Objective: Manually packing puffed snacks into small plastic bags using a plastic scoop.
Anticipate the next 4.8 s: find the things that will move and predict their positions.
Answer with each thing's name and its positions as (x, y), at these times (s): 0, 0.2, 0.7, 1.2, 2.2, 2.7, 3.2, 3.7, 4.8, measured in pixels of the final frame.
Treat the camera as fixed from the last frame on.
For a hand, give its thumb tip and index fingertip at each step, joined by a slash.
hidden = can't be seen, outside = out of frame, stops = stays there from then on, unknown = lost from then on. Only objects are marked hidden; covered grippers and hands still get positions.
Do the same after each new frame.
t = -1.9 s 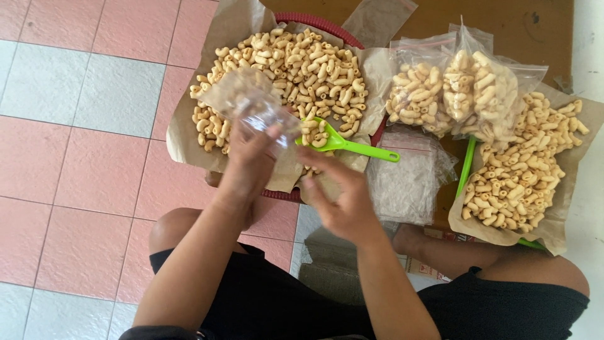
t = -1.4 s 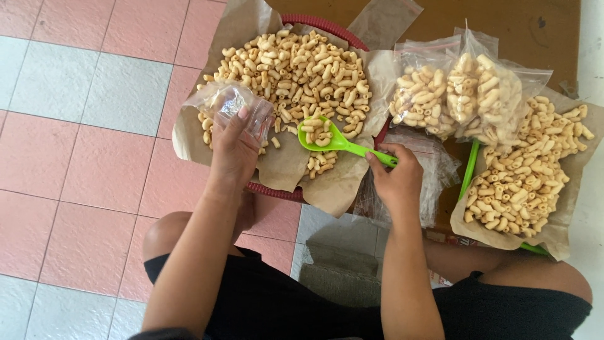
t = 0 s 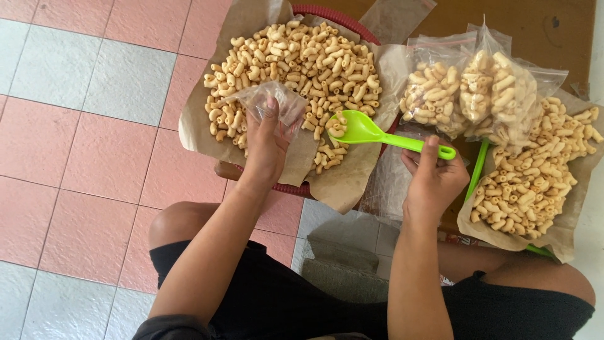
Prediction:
green plastic scoop: (385, 138) (387, 140) (385, 145) (382, 132) (371, 147) (374, 161) (349, 168) (393, 140) (396, 129)
small clear plastic zip bag: (270, 106) (271, 107) (273, 106) (283, 112) (303, 117) (325, 148) (308, 137) (257, 105) (293, 115)
left hand: (270, 95)/(264, 83) (271, 95)/(265, 84) (273, 95)/(265, 82) (267, 96)/(292, 90) (328, 128)/(256, 99) (349, 174)/(330, 104) (336, 149)/(291, 102) (286, 109)/(244, 80) (309, 126)/(278, 87)
right hand: (434, 140)/(427, 142) (441, 140)/(431, 144) (442, 140)/(429, 148) (441, 155)/(438, 147) (420, 170)/(420, 162) (423, 181)/(421, 169) (382, 219)/(386, 203) (434, 168)/(437, 159) (471, 154)/(463, 148)

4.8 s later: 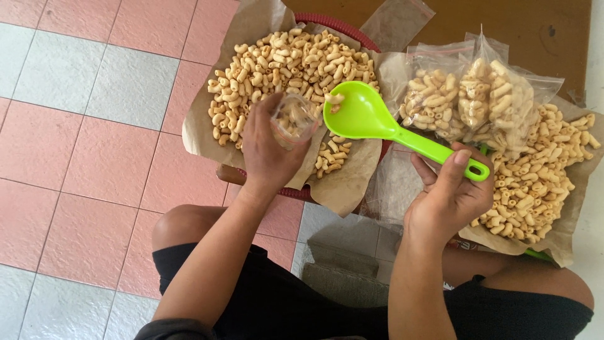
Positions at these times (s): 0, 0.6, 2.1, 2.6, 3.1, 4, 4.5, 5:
green plastic scoop: (395, 132) (337, 146) (335, 133) (378, 128) (371, 130) (338, 139) (390, 122) (378, 120)
small clear plastic zip bag: (294, 119) (240, 100) (248, 101) (282, 111) (294, 121) (241, 97) (291, 114) (256, 100)
left hand: (310, 130)/(280, 92) (265, 104)/(210, 82) (270, 105)/(226, 81) (295, 122)/(263, 92) (314, 129)/(284, 97) (264, 100)/(216, 78) (303, 126)/(274, 95) (277, 110)/(238, 85)
right hand: (469, 157)/(461, 151) (370, 144)/(368, 143) (365, 134)/(364, 132) (428, 141)/(426, 137) (425, 175)/(430, 159) (379, 137)/(376, 136) (456, 153)/(455, 142) (414, 141)/(417, 131)

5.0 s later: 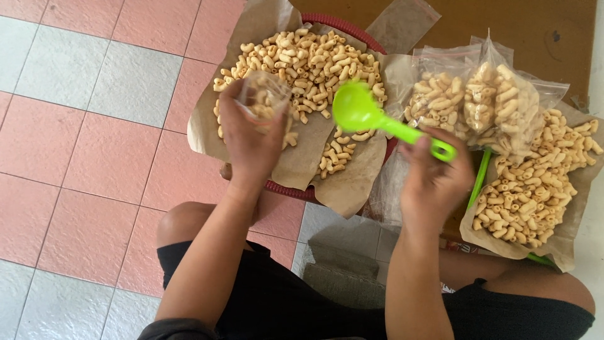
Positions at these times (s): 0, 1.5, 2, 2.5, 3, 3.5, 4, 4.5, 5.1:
green plastic scoop: (385, 122) (366, 128) (356, 122) (374, 126) (387, 122) (336, 130) (363, 128) (367, 121) (329, 130)
small clear plastic zip bag: (263, 99) (295, 114) (257, 94) (270, 97) (303, 116) (233, 87) (254, 92) (294, 114) (231, 89)
left hand: (283, 110)/(246, 84) (316, 123)/(283, 96) (282, 97)/(238, 78) (288, 106)/(252, 81) (321, 125)/(292, 96) (258, 88)/(211, 70) (270, 97)/(231, 76) (316, 122)/(284, 97) (258, 87)/(210, 72)
right hand: (421, 143)/(424, 134) (409, 170)/(414, 154) (381, 129)/(382, 125) (415, 133)/(412, 132) (440, 166)/(444, 150) (364, 134)/(362, 132) (406, 135)/(404, 131) (421, 159)/(422, 146) (356, 135)/(355, 133)

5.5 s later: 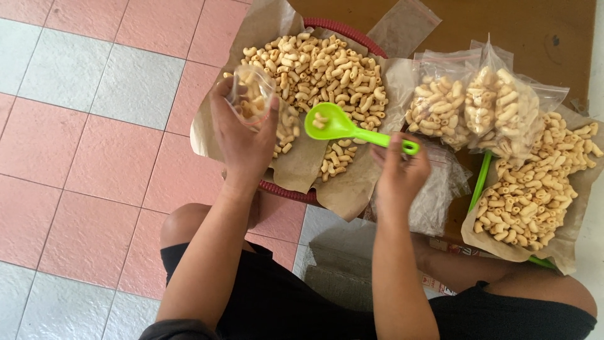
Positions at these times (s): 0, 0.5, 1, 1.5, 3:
green plastic scoop: (357, 131) (384, 125) (334, 143) (368, 136) (340, 134)
small clear plastic zip bag: (252, 94) (303, 119) (245, 94) (258, 98) (245, 97)
left hand: (271, 98)/(232, 78) (326, 127)/(293, 101) (266, 94)/(223, 76) (275, 102)/(239, 82) (266, 99)/(223, 82)
right hand: (397, 138)/(395, 135) (434, 167)/(438, 151) (362, 145)/(362, 143) (413, 140)/(411, 139) (369, 137)/(368, 135)

